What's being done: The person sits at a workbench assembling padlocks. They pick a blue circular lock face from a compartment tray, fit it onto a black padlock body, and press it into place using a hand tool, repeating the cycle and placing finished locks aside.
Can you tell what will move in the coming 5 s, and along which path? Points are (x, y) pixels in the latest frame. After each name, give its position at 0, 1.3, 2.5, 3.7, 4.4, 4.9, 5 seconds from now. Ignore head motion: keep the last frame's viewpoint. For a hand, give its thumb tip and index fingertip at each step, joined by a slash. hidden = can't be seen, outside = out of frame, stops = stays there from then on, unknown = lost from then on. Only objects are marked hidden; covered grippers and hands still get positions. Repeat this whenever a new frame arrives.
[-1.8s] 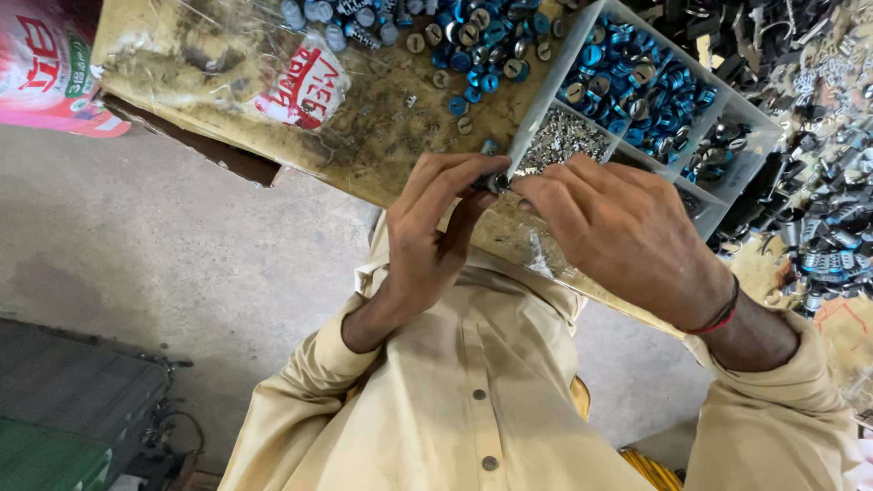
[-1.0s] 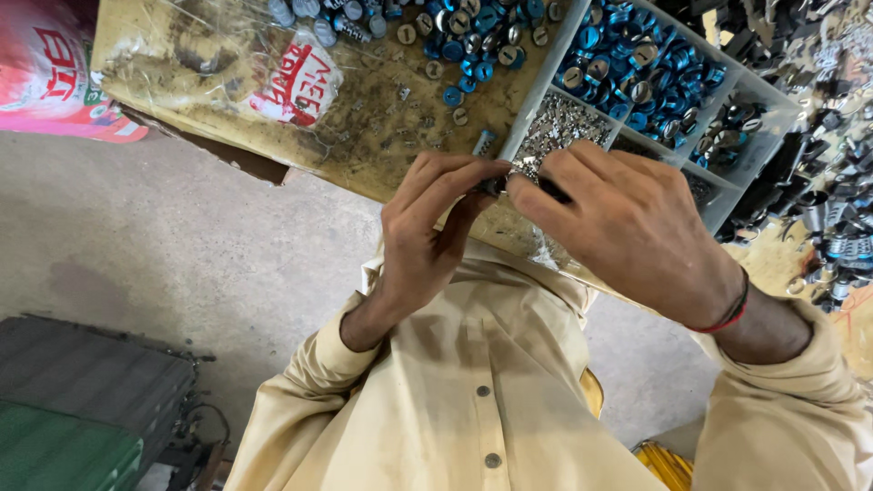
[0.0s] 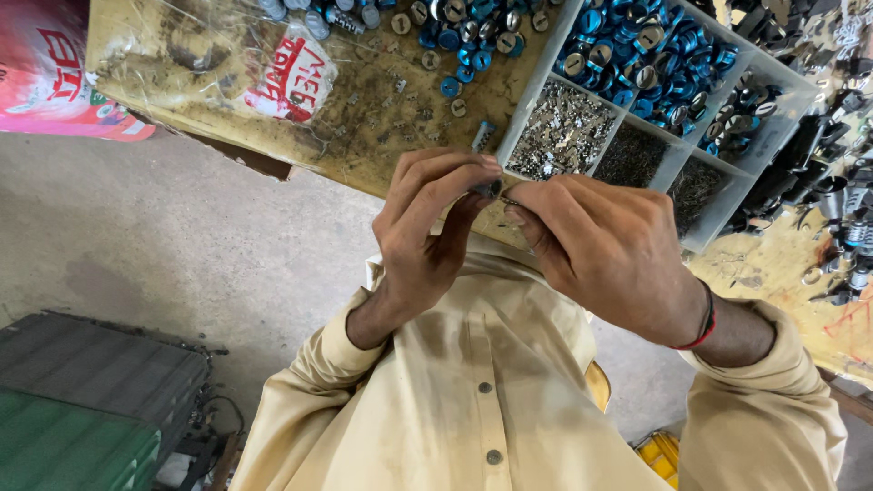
black-headed keys on a ring: hidden hidden hidden hidden (840, 262) (804, 266) (795, 267)
left hand: (487, 192)/(485, 166) (488, 185)/(495, 153) (496, 196)/(512, 168) (652, 254)/(662, 240) (677, 280)/(709, 269) (734, 300)/(803, 276) (726, 295)/(792, 272)
right hand: (515, 216)/(527, 199) (524, 186)/(505, 153) (640, 9)/(650, 6) outside (822, 241)/(842, 234) (705, 272)/(685, 260) (698, 271)/(677, 248)

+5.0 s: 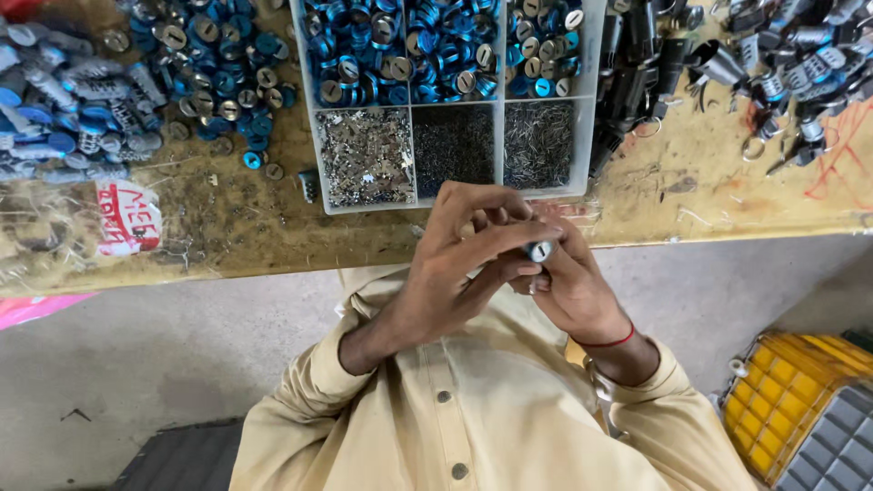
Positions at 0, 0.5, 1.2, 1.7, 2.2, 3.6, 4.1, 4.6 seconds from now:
small lock cylinder with blue face: (537, 251) (472, 236) (453, 256) (428, 253) (410, 254) (235, 247) (177, 243) (215, 270)
black-headed keys on a ring: (611, 197) (515, 244) hidden hidden hidden hidden hidden hidden
left hand: (532, 263)/(551, 228) (465, 248)/(476, 208) (443, 260)/(459, 237) (417, 263)/(430, 240) (401, 266)/(407, 241) (253, 266)/(244, 238) (162, 261)/(198, 227) (218, 274)/(212, 253)
right hand: (541, 232)/(515, 216) (535, 245)/(530, 230) (511, 277)/(469, 250) (495, 273)/(451, 246) (456, 258)/(428, 250) (268, 274)/(197, 245) unknown

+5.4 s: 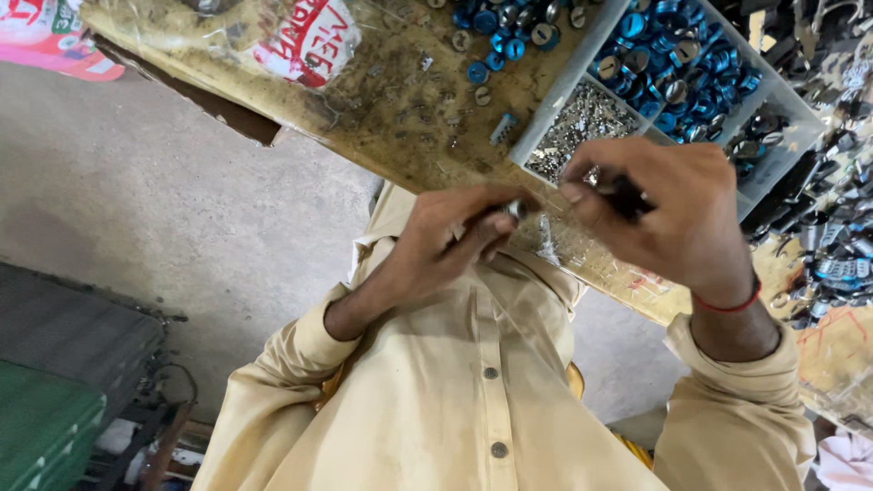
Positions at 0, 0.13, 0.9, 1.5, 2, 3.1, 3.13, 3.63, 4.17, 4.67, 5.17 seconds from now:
small lock cylinder with blue face: (516, 210) (526, 260) (512, 310) (564, 258) (749, 311) hidden hidden hidden hidden hidden hidden
black-headed keys on a ring: (621, 194) (579, 167) (470, 135) (648, 287) (803, 334) (872, 353) (860, 347) outside outside outside outside
left hand: (511, 225)/(531, 201) (520, 276)/(541, 250) (515, 331)/(530, 309) (550, 265)/(571, 250) (726, 264)/(708, 261) (747, 243)/(728, 226) (746, 243)/(727, 227) (745, 247)/(730, 234) (743, 253)/(731, 237) (736, 248)/(735, 237) (736, 247)/(739, 238)
right hand: (556, 186)/(564, 170) (529, 173)/(535, 153) (438, 147)/(454, 120) (593, 279)/(606, 237) (751, 330)/(775, 301) outside outside outside outside outside outside

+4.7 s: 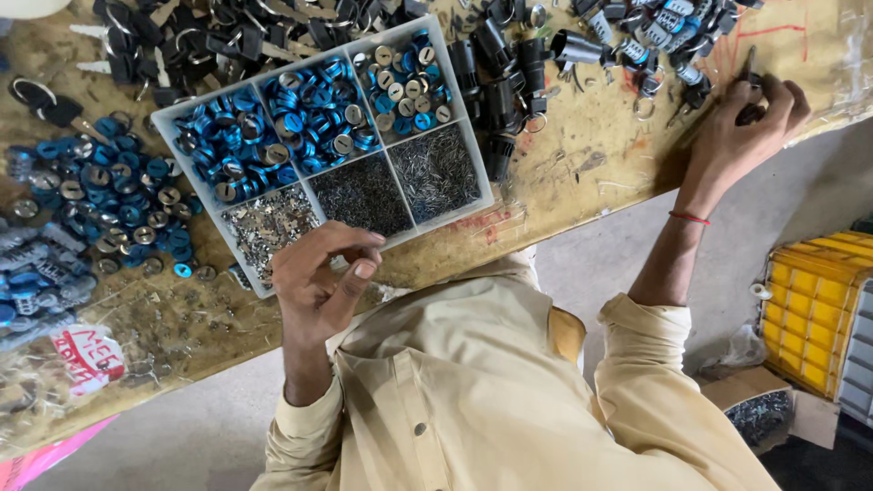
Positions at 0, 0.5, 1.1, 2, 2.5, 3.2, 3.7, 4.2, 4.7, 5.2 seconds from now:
black-headed keys on a ring: (749, 98) (678, 102) hidden hidden hidden hidden hidden hidden hidden hidden
black tubular lock body: (577, 48) (577, 48) (577, 48) (577, 48) (577, 48) (579, 58) (581, 66) (614, 87) (531, 87) (531, 87)
right hand: (773, 51)/(792, 33) (714, 62)/(698, 57) outside unknown

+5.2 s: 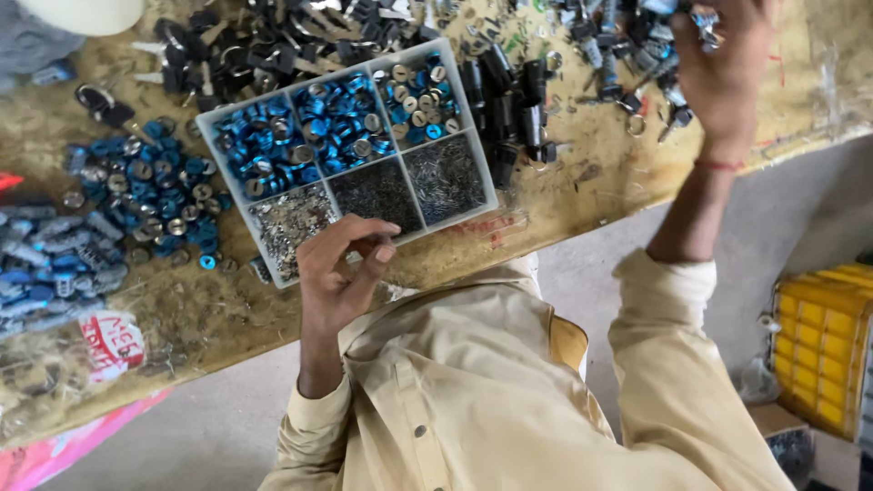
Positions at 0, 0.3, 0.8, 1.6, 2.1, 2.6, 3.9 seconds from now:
small lock cylinder with blue face: hidden (467, 223) (386, 288) (369, 319) (341, 304) (233, 328) (273, 326)
black-headed keys on a ring: hidden (504, 233) (483, 242) (437, 264) (403, 289) hidden hidden
left hand: (392, 240)/(390, 224) (417, 277)/(401, 231) (393, 299)/(391, 269) (365, 333)/(382, 308) (349, 313)/(348, 282) (246, 336)/(214, 306) (264, 334)/(287, 308)

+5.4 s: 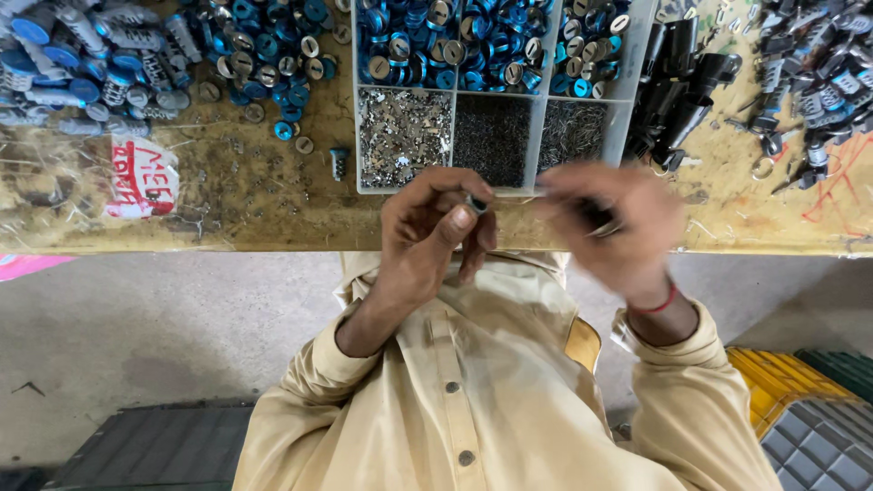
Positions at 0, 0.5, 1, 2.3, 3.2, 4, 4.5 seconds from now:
small lock cylinder with blue face: (475, 205) (462, 219) (494, 231) (499, 243) hidden hidden hidden
black-headed keys on a ring: (596, 215) (604, 203) (612, 190) (589, 230) hidden hidden hidden
blue circular lock face: hidden hidden (552, 193) (518, 246) hidden hidden hidden
left hand: (466, 210)/(483, 193) (448, 222)/(468, 212) (476, 231)/(490, 226) (499, 247)/(508, 230) (503, 246)/(506, 217) (510, 192)/(518, 149) (511, 186)/(526, 175)
right hand: (561, 191)/(563, 186) (625, 25)/(638, 16) (563, 201)/(543, 174) (561, 196)/(579, 186) (501, 315)/(517, 212) (830, 13)/(775, 3) unknown

